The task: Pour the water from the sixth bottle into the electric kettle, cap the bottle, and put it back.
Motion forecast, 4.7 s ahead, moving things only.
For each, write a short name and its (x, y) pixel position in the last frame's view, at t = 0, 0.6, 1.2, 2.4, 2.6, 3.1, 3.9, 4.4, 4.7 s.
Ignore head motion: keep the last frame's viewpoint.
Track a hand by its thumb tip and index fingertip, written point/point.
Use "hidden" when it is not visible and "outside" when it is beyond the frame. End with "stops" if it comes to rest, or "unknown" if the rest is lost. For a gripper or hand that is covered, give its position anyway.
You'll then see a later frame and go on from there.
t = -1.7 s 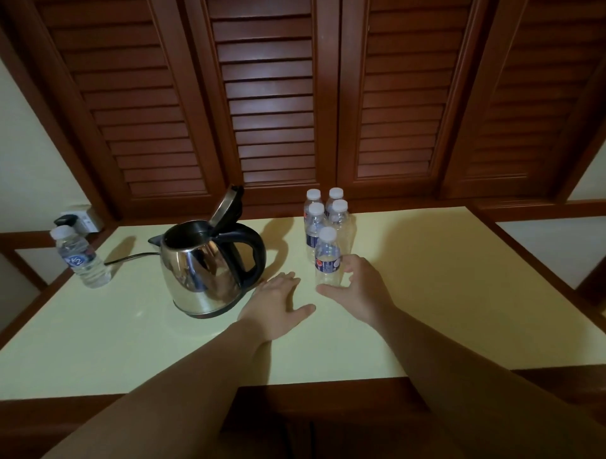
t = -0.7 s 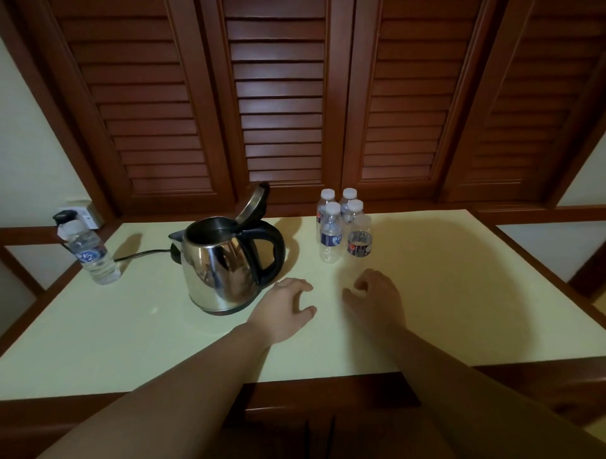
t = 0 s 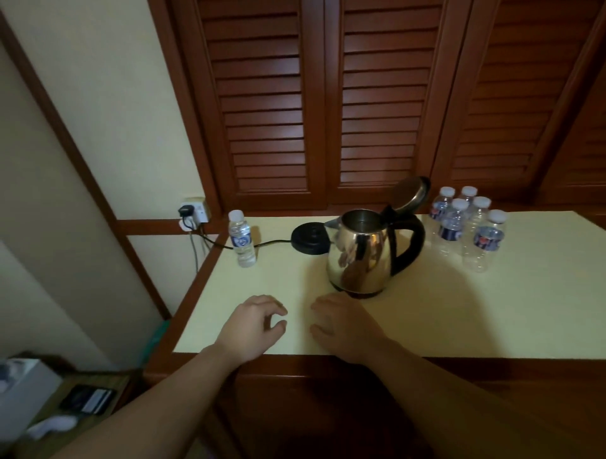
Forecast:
clear water bottle with blue label: (242, 239) (242, 239) (261, 258) (285, 278) (286, 278) (284, 277) (320, 202) (324, 206) (323, 202)
white bottle cap: (236, 216) (236, 216) (258, 236) (277, 251) (284, 239) (306, 268) (334, 308) stops
left hand: (285, 322)/(287, 314) (249, 258)/(223, 236) (273, 267)/(265, 255) (292, 297)/(286, 280) (294, 298)/(287, 278) (295, 289)/(283, 268) (334, 215)/(323, 192) (328, 223)/(328, 192) (323, 217)/(327, 186)
right hand: (312, 324)/(313, 310) (288, 319)/(296, 287) (293, 298)/(300, 282) (270, 249)/(272, 247) (283, 237)/(277, 230) (332, 312)/(329, 293) (382, 311)/(396, 278) stops

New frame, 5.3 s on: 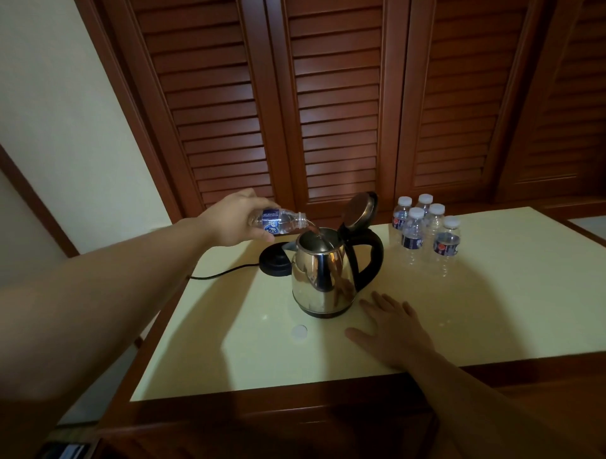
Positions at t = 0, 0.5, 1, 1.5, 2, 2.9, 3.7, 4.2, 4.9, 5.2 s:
clear water bottle with blue label: (275, 221) (272, 220) (272, 215) (276, 215) (282, 211) (244, 293) (238, 321) (279, 320) (378, 304) (413, 294)
white bottle cap: (299, 331) (299, 331) (299, 331) (299, 331) (299, 331) hidden (285, 303) (309, 311) (409, 292) (441, 281)
left hand: (273, 236)/(279, 204) (270, 235)/(277, 203) (268, 231)/(279, 199) (269, 226)/(287, 195) (272, 224)/(293, 193) (255, 310)/(249, 285) (243, 340)/(243, 307) (284, 338)/(285, 302) (388, 322)/(379, 285) (429, 309)/(414, 280)
right hand: (350, 327)/(361, 295) (351, 326)/(361, 295) (350, 326)/(361, 295) (351, 325)/(361, 295) (350, 325)/(361, 294) (328, 328)/(338, 318) (280, 304)/(285, 305) (310, 315)/(305, 300) (403, 291)/(405, 293) (437, 278)/(446, 291)

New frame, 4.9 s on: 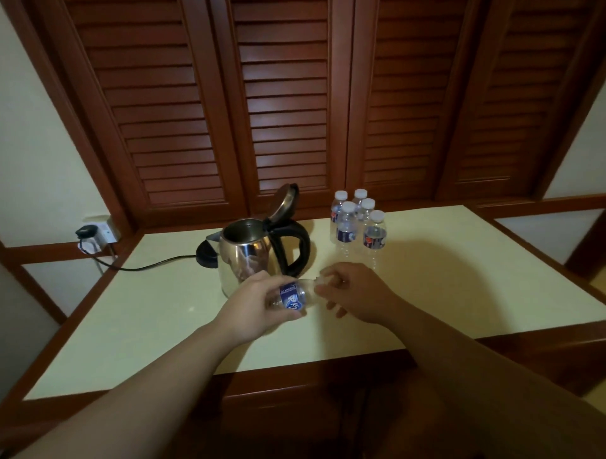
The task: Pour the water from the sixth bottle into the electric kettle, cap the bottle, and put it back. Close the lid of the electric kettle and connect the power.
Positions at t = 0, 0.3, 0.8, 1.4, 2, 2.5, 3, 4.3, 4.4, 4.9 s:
clear water bottle with blue label: (294, 295) (329, 285) (347, 251) (353, 241) stops
white bottle cap: (324, 283) (355, 273) (346, 228) (355, 218) stops
steel electric kettle with black handle and lid: (249, 259) (249, 259) (249, 259) (249, 259) (249, 259) (250, 264) (250, 264) (244, 250) (238, 243) (214, 217)
left hand: (301, 312)/(297, 276) (341, 300)/(333, 272) (357, 260)/(345, 247) (359, 266)/(339, 258) (275, 309)/(261, 312) (247, 283)/(226, 244) (246, 284)/(221, 243) (242, 272)/(219, 231) (236, 262)/(213, 222) (210, 229)/(192, 198)
right hand: (318, 282)/(322, 284) (352, 269)/(362, 282) (388, 285)/(398, 264) (387, 285)/(397, 265) (310, 280)/(317, 260) (257, 213)/(258, 189) (230, 242)/(234, 216) (242, 253)/(277, 210) (237, 242)/(279, 202) (213, 216)/(248, 182)

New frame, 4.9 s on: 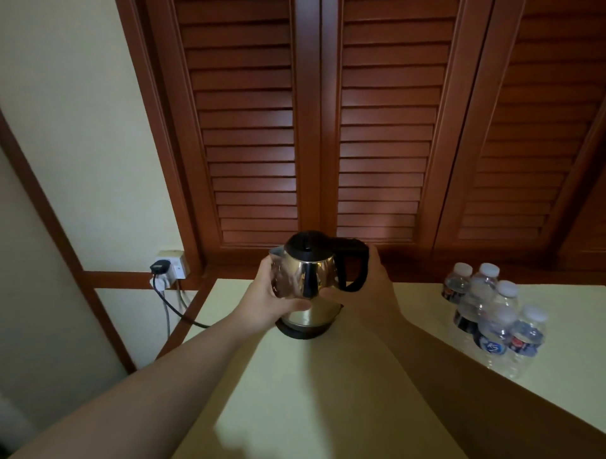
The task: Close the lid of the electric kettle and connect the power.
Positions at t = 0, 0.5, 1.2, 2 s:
steel electric kettle with black handle and lid: (308, 281) (304, 286) (301, 301) (296, 320)
round black kettle base with cord: (304, 326) (301, 326) (298, 347) (289, 378)
left hand: (314, 306)/(290, 260) (301, 308)/(283, 264) (297, 328)/(279, 275) (289, 357)/(272, 298)
right hand: (318, 289)/(355, 245) (312, 294)/(356, 250) (311, 312)/(359, 264) (310, 337)/(345, 273)

